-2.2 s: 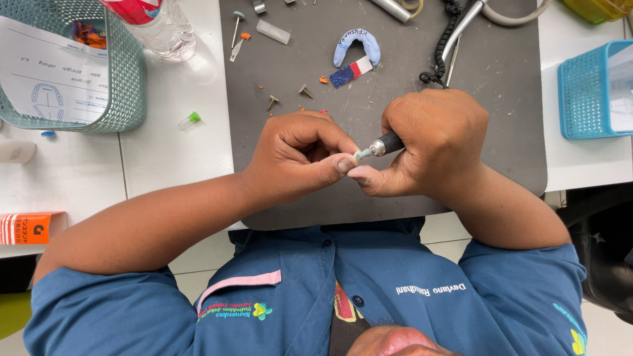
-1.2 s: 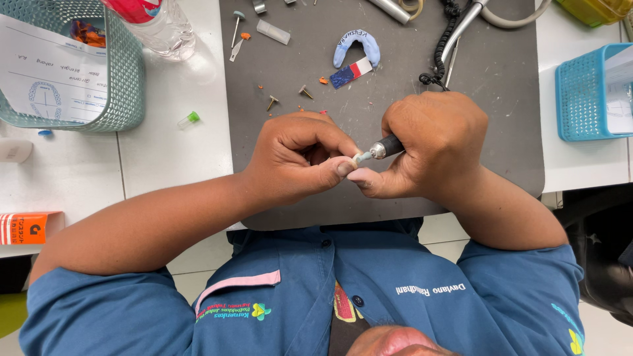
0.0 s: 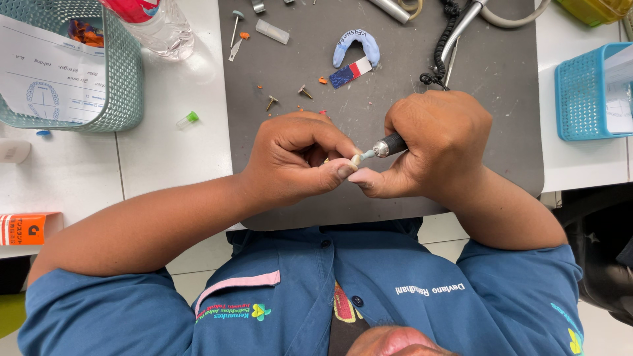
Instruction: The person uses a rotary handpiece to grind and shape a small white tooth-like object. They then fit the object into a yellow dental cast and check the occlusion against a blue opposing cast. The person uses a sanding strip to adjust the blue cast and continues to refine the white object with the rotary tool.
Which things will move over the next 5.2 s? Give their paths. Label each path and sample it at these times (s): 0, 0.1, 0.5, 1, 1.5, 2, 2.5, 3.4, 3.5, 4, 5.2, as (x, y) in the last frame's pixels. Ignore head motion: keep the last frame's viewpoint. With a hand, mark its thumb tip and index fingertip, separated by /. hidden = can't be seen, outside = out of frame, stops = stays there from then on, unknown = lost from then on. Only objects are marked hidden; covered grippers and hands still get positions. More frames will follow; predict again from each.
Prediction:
black rotary handpiece: (395, 143) (394, 143) (393, 143) (394, 145) (412, 157) (398, 150) (387, 110) (399, 131) stops
small white tooth-like piece: (356, 159) (356, 159) (356, 160) (356, 162) (346, 150) (335, 138) (326, 136) (336, 125) (333, 124) (392, 61) (366, 94)
yellow dental cast: hidden hidden hidden hidden hidden (322, 150) (322, 150) (322, 150) (322, 150) (324, 147) (353, 100)
left hand: (349, 169)/(350, 161) (350, 169)/(351, 161) (351, 170)/(351, 162) (350, 173)/(351, 164) (343, 158)/(335, 145) (335, 138)/(322, 134) (326, 130)/(311, 130) (325, 119)/(312, 127) (322, 115)/(314, 125) (315, 151)/(321, 126) (347, 94)/(336, 80)
right hand: (345, 174)/(404, 139) (346, 173)/(403, 138) (346, 173)/(401, 138) (345, 172)/(402, 139) (354, 165)/(373, 133) (353, 141)/(366, 112) (391, 120)/(379, 97) (334, 135)/(340, 116) (337, 129)/(341, 117) (393, 62)/(399, 56) (366, 100)/(373, 85)

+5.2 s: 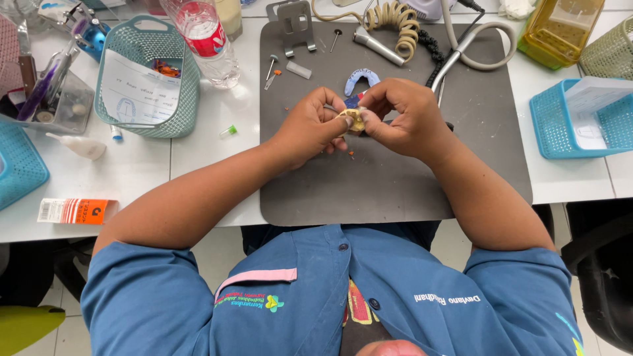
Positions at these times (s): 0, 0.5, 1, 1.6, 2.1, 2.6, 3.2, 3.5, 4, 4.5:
yellow dental cast: (353, 120) (347, 122) (347, 121) (340, 114) (338, 124) (330, 116) (339, 144) (343, 156) (346, 159) (344, 151)
left hand: (349, 118)/(341, 110) (342, 107)/(348, 106) (345, 107)/(347, 105) (346, 116)/(347, 103) (340, 136)/(337, 117) (341, 123)/(335, 112) (340, 141)/(344, 129) (341, 159)/(350, 146) (348, 163)/(342, 147) (349, 159)/(356, 133)
right hand: (362, 115)/(367, 105) (360, 116)/(362, 106) (359, 118)/(360, 107) (356, 117)/(356, 104) (355, 126)/(356, 106) (347, 124)/(346, 106) (357, 112)/(354, 97) (286, 11)/outside (217, 1)/outside outside

